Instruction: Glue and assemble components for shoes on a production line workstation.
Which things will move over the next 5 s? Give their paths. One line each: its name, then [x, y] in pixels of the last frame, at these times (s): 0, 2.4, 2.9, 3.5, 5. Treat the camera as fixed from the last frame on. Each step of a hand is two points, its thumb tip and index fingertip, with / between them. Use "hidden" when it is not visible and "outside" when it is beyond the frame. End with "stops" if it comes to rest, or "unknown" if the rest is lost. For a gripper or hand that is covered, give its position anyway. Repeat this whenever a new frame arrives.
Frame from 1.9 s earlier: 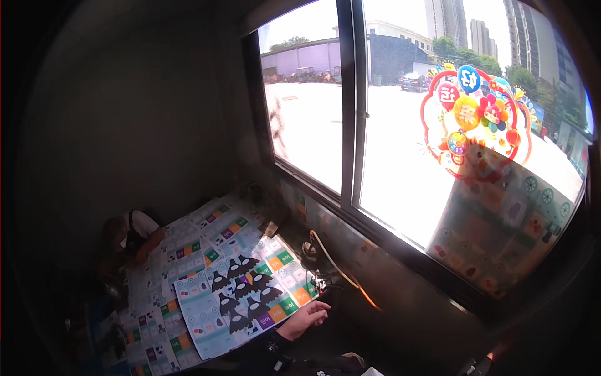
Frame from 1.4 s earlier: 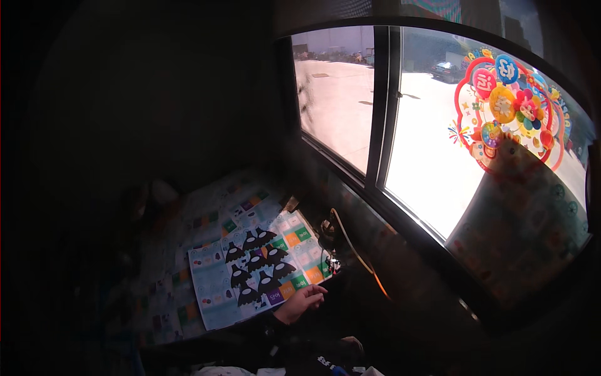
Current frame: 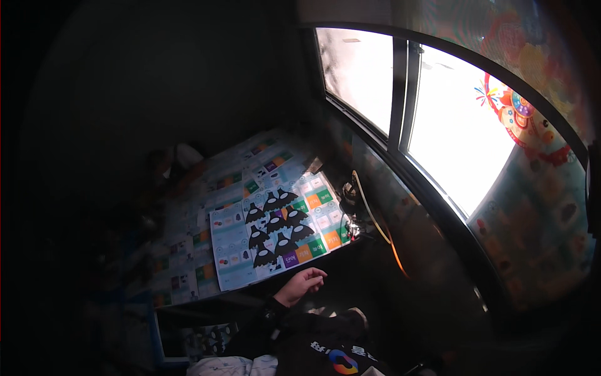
left hand: [320, 279]/[324, 277] [258, 279]/[258, 283] [265, 277]/[265, 277] [286, 281]/[287, 279] [281, 293]/[281, 293]
right hand: [458, 350]/[454, 352] [366, 287]/[368, 283] [423, 328]/[429, 325] [457, 323]/[460, 321] [371, 328]/[369, 329]

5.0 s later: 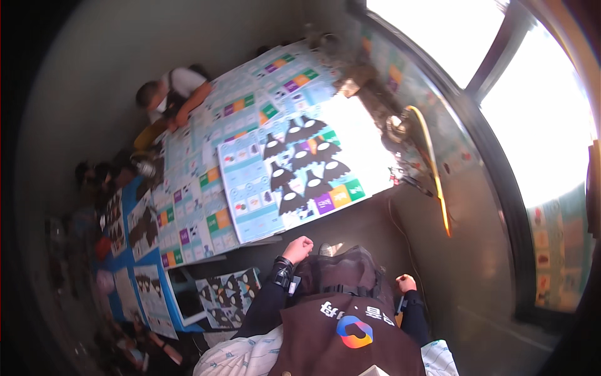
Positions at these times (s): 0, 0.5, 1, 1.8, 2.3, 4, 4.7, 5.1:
glue spray gun with yellow hose: [404, 179] [404, 179] [393, 163] [366, 152] [371, 162] hidden hidden hidden
left hand: [312, 245]/[311, 245] [304, 242]/[303, 243] [324, 215]/[318, 206] [336, 186]/[327, 181] [344, 194]/[337, 189] [223, 298]/[223, 285] outside/[200, 374] outside/[205, 373]
right hand: [400, 280]/[398, 280] [407, 200]/[410, 189] [405, 182]/[403, 169] [383, 174]/[376, 169] [391, 181]/[383, 167] [358, 189]/[351, 175] [197, 293]/[171, 293] [176, 311]/[150, 325]

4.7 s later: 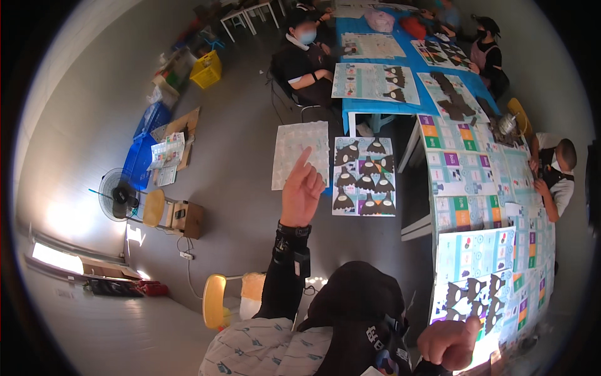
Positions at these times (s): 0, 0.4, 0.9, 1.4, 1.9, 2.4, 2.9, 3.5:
left hand: [305, 166]/[312, 149] [310, 177]/[315, 160] [320, 193]/[323, 174] [371, 239]/[386, 229] [403, 270]/[413, 280] [366, 263]/[381, 271] [272, 229]/[288, 231] [193, 221]/[197, 220]
right hand: [487, 355]/[496, 293] [494, 367]/[505, 312] [498, 345]/[468, 308] [399, 311]/[391, 303] [371, 315]/[374, 307] [345, 307]/[349, 301] [263, 265]/[268, 262] [202, 183]/[201, 187]

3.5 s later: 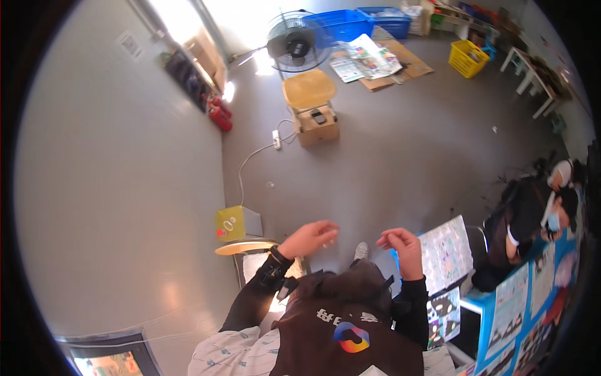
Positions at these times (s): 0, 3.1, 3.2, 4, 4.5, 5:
left hand: [332, 235]/[336, 230] [337, 148]/[347, 151] [363, 168]/[373, 174] [409, 284]/[413, 285] [398, 359]/[402, 357] outside
right hand: [390, 237]/[384, 236] [335, 221]/[338, 217] [341, 244]/[343, 241] [341, 358]/[344, 355] outside outside

